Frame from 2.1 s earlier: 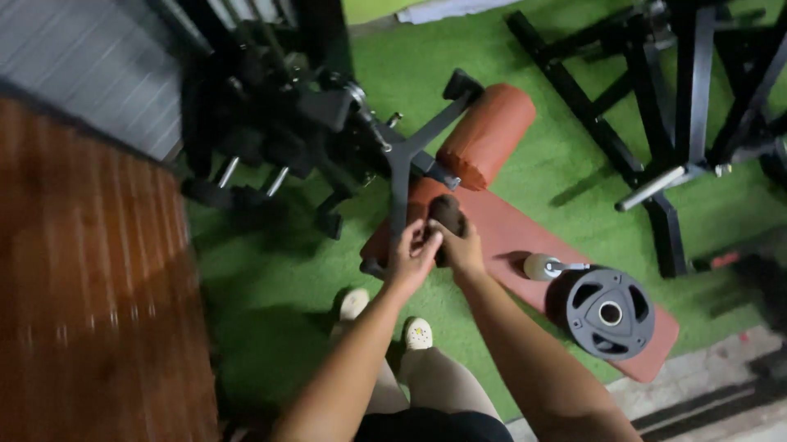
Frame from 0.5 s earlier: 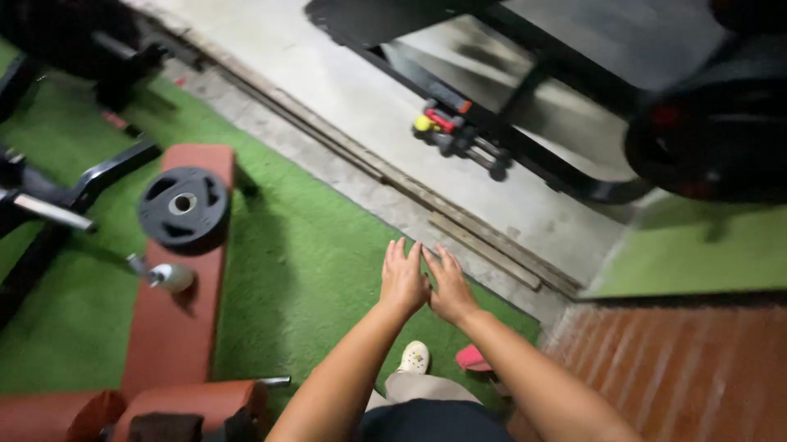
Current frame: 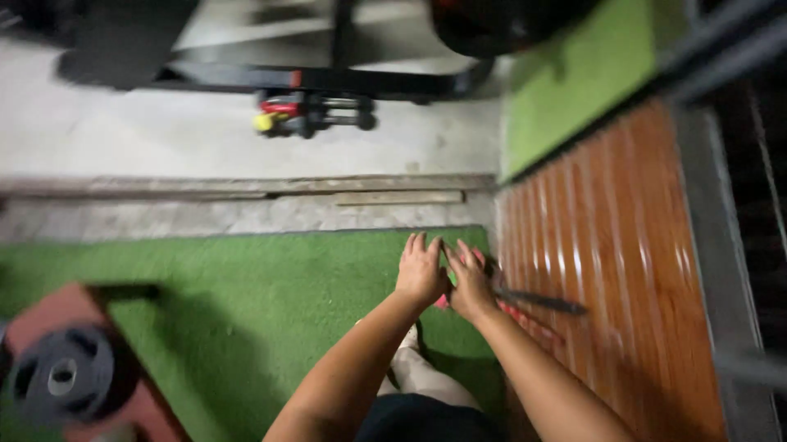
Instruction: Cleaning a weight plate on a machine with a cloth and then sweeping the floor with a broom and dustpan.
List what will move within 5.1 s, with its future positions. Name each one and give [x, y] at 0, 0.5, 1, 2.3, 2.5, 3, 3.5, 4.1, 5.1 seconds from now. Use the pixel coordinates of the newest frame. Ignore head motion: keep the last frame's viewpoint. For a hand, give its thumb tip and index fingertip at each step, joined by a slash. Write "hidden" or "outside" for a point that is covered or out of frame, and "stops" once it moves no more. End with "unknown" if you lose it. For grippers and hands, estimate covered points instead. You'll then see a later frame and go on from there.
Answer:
pink and green broom with red handle: [494, 303] [494, 303] [494, 303] [457, 290] [438, 281] [440, 266] [440, 266] [428, 279] [466, 274]
red dustpan with long black handle: [507, 292] [507, 292] [507, 292] [465, 270] [448, 250] [422, 222] [420, 233] [415, 241] [399, 228]
left hand: [441, 273]/[438, 237] [488, 329]/[500, 298] [517, 344]/[513, 319] [499, 356]/[487, 352] [486, 359]/[473, 353] [442, 304]/[429, 271] [437, 274]/[434, 256] [374, 261]/[368, 257] [377, 261]/[374, 259]
right hand: [445, 281]/[446, 248] [502, 337]/[515, 306] [527, 294]/[525, 283] [523, 312]/[525, 312] [504, 310]/[505, 308] [424, 277]/[428, 270] [446, 279]/[438, 278] [448, 317]/[454, 307] [482, 353]/[484, 348]

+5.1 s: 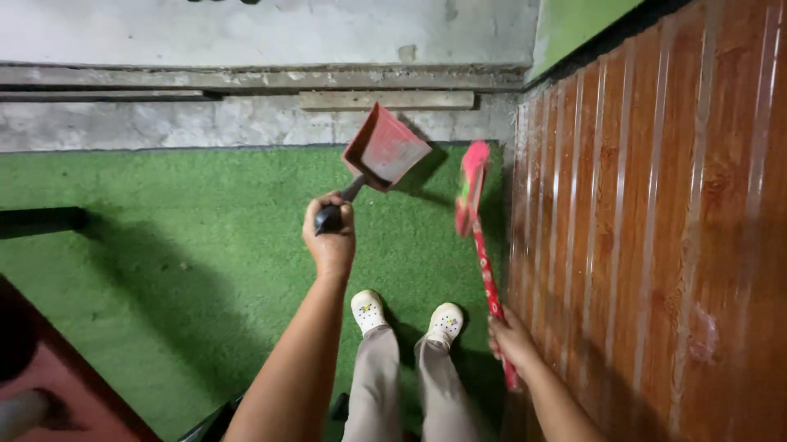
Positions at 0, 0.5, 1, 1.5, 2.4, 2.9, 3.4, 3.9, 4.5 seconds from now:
pink and green broom with red handle: [475, 221] [489, 152] [498, 125] [488, 126] [496, 159] [475, 169] [400, 169] [425, 174] [453, 181]
red dustpan with long black handle: [381, 153] [415, 154] [427, 141] [425, 140] [377, 171] [375, 172] [373, 176] [380, 172] [385, 172]
left hand: [344, 204]/[338, 202] [410, 193]/[401, 189] [421, 180]/[420, 172] [453, 186]/[454, 181] [366, 221]/[367, 210] [376, 218]/[378, 209] [391, 216]/[392, 209] [393, 219]/[395, 211] [398, 221]/[399, 212]
right hand: [487, 322]/[489, 313] [517, 253]/[523, 226] [532, 197]/[528, 188] [531, 210]/[526, 189] [522, 212]/[524, 200] [531, 237]/[529, 203] [472, 250]/[469, 231] [456, 244]/[453, 230] [477, 250]/[480, 238]

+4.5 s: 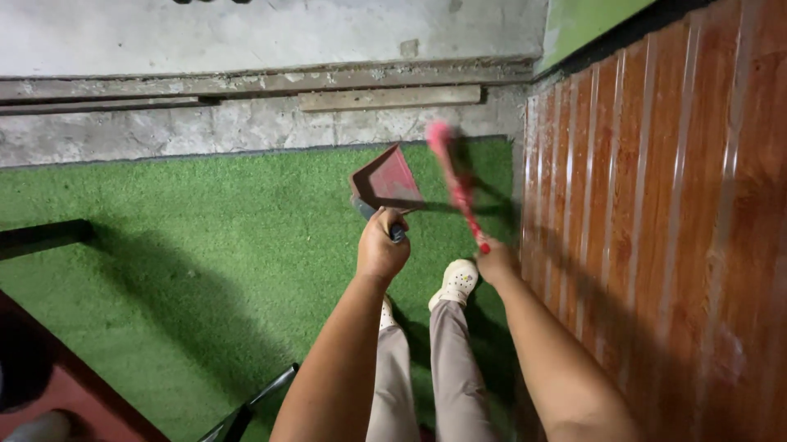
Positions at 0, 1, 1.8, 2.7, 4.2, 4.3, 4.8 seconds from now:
pink and green broom with red handle: [456, 184] [471, 168] [469, 166] [462, 197] [439, 172] [461, 170] [475, 162]
red dustpan with long black handle: [385, 185] [368, 209] [367, 206] [370, 207] [254, 204] [245, 184] [277, 137]
left hand: [400, 235]/[401, 226] [349, 244]/[355, 232] [360, 239]/[362, 231] [377, 247]/[380, 241] [229, 226]/[222, 231] [227, 198]/[222, 201] [259, 137]/[260, 130]
right hand: [483, 252]/[485, 238] [523, 262]/[529, 249] [502, 245]/[508, 231] [477, 261]/[483, 249] [500, 229]/[499, 219] [504, 214]/[510, 212] [491, 204]/[493, 203]

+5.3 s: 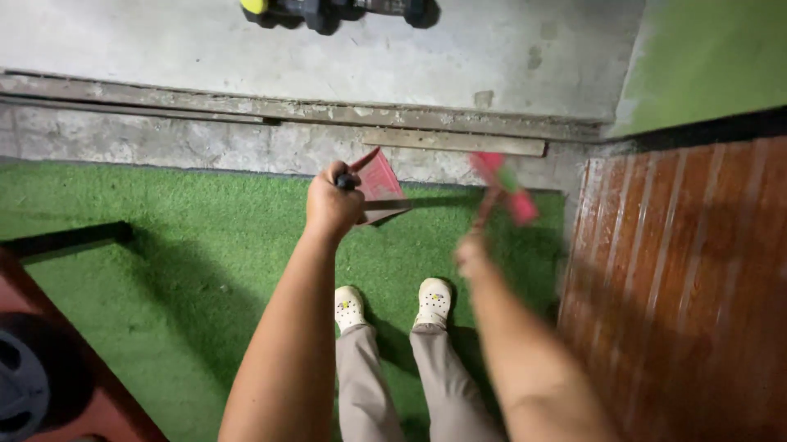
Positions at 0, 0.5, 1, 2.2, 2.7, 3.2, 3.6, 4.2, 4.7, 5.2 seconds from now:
pink and green broom with red handle: [496, 193] [527, 217] [417, 196] [473, 189] [408, 191] [531, 202] [423, 186] [513, 203] [412, 180] [473, 180]
red dustpan with long black handle: [376, 188] [357, 185] [324, 177] [340, 175] [333, 171] [369, 184] [379, 192] [369, 190] [368, 195] [372, 188]
left hand: [350, 193]/[352, 185] [345, 185]/[347, 176] [360, 182]/[358, 174] [324, 189]/[325, 183] [349, 193]/[347, 178] [368, 203]/[367, 199] [368, 203]/[367, 193] [365, 207]/[365, 203] [352, 209]/[347, 209] [350, 206]/[350, 202]
right hand: [468, 238]/[469, 239] [498, 282]/[500, 280] [405, 282]/[409, 274] [448, 242]/[451, 238] [451, 280]/[451, 273] [508, 255]/[510, 257] [421, 230]/[421, 229] [501, 230]/[503, 226] [475, 235]/[472, 239] [425, 213]/[434, 188]

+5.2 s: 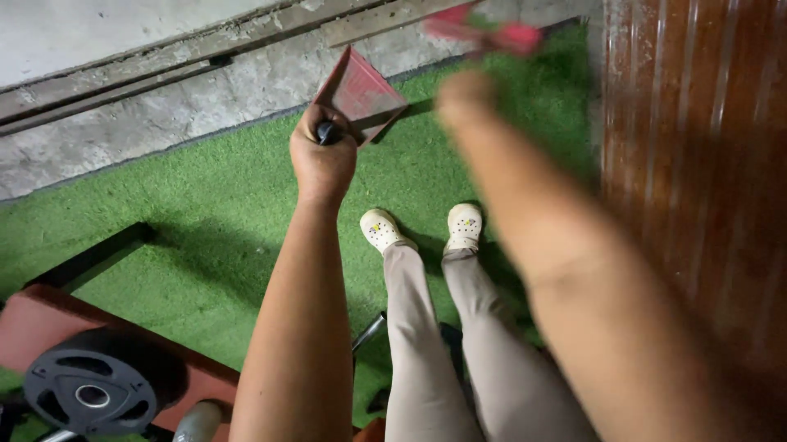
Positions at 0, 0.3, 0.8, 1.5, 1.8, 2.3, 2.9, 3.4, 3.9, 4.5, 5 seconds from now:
pink and green broom with red handle: [481, 43] [385, 90] [466, 82] [230, 136] [250, 93] [234, 73] [267, 88] [328, 80] [322, 72] [276, 91] [263, 91]
red dustpan with long black handle: [358, 99] [354, 110] [344, 108] [264, 178] [249, 176] [235, 164] [241, 165] [245, 168] [242, 172] [235, 184] [219, 212]
left hand: [341, 132]/[339, 126] [334, 141]/[330, 134] [329, 164]/[323, 153] [269, 276]/[255, 275] [271, 230]/[256, 229] [248, 186]/[243, 194] [264, 191]/[256, 196] [281, 201]/[269, 200] [286, 205]/[274, 201] [287, 212]/[274, 211] [257, 287]/[243, 289]
right hand: [432, 108]/[434, 73] [438, 144]/[437, 151] [483, 152]/[486, 141] [378, 173]/[358, 144] [343, 120]/[339, 112] [350, 108]/[337, 85] [373, 129]/[360, 105] [412, 126]/[405, 101] [415, 131]/[407, 107] [381, 139]/[373, 116] [378, 106]/[371, 78]

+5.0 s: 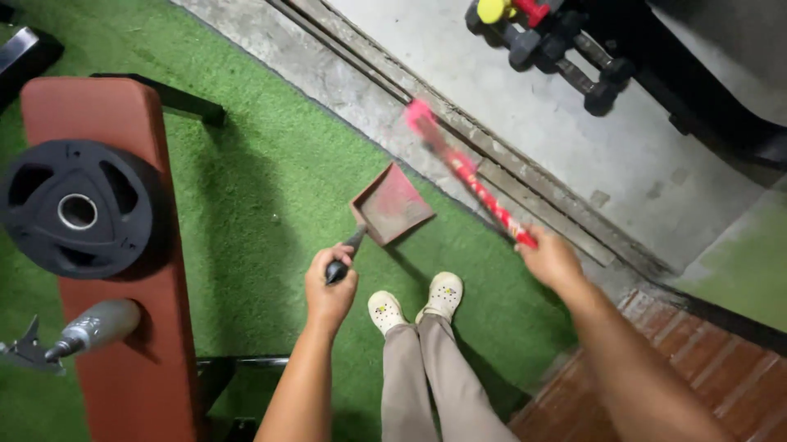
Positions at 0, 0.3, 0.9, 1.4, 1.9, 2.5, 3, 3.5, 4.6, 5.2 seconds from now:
pink and green broom with red handle: [459, 166] [437, 163] [420, 149] [415, 169] [342, 142] [300, 67] [326, 83] [318, 74] [277, 145] [276, 140]
red dustpan with long black handle: [390, 206] [369, 199] [359, 201] [343, 211] [284, 187] [267, 159] [256, 155] [254, 156] [216, 160] [209, 167]
left hand: [351, 270]/[346, 263] [354, 253]/[348, 243] [364, 245]/[361, 237] [327, 252]/[322, 245] [269, 244]/[261, 238] [266, 197]/[260, 191] [276, 180]/[270, 173] [282, 184]/[276, 176] [237, 194]/[230, 184] [229, 204]/[220, 195]
right hand: [515, 246]/[522, 228] [473, 229]/[474, 219] [466, 208]/[466, 199] [495, 254]/[501, 234] [435, 196]/[433, 170] [367, 111]/[363, 99] [387, 128]/[385, 112] [389, 129]/[385, 108] [353, 186]/[349, 169] [353, 192]/[355, 177]

